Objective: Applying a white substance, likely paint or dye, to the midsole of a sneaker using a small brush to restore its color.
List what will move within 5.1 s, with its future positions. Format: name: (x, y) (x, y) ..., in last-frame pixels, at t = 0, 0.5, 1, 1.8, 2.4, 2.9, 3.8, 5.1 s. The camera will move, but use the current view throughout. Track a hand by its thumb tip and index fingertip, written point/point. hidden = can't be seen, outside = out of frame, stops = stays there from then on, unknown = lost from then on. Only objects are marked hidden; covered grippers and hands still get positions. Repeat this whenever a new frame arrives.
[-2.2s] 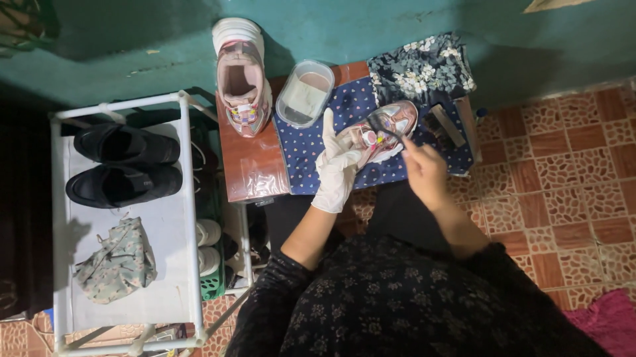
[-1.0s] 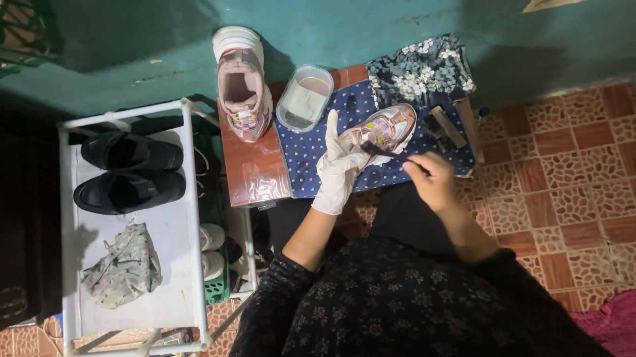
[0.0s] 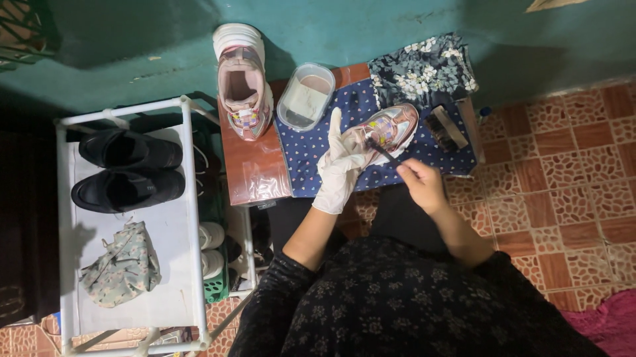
small black toothbrush: (389, 157) (388, 152) (443, 136) (405, 136) (405, 139) (401, 146) (420, 133) (424, 144)
left hand: (366, 162)/(336, 112) (366, 161)/(335, 110) (366, 160)/(335, 109) (372, 162)/(340, 108) (371, 160)/(338, 104) (371, 160)/(339, 105) (372, 161)/(339, 107) (380, 179)/(360, 117)
right hand: (398, 165)/(397, 169) (399, 160)/(395, 166) (446, 148)/(439, 155) (413, 149)/(413, 147) (413, 150)/(412, 147) (412, 154)/(415, 146) (423, 137)/(427, 131) (438, 155)/(440, 148)

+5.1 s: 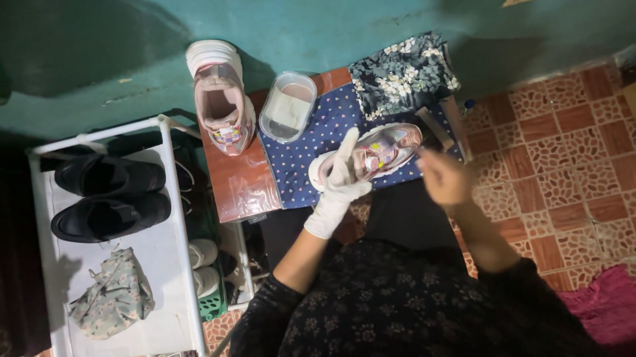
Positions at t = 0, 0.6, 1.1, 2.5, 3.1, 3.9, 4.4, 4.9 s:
pink and white sneaker: (368, 156) (352, 146) (344, 158) (345, 159) (347, 161) (337, 167) (340, 158) (338, 160)
small black toothbrush: (410, 148) (428, 135) (373, 165) (366, 164) (368, 154) (330, 103) (295, 76) (315, 88)
left hand: (368, 189)/(343, 127) (364, 171)/(354, 151) (370, 199)/(375, 166) (385, 175)/(377, 168) (382, 168)/(373, 160) (379, 169)/(362, 152) (362, 194)/(366, 166) (369, 196)/(368, 175)
right hand: (425, 159)/(426, 151) (434, 152)/(438, 142) (391, 179)/(389, 169) (382, 176)/(379, 163) (386, 172)/(382, 158) (344, 113)/(343, 107) (315, 78)/(313, 72) (325, 85)/(325, 79)

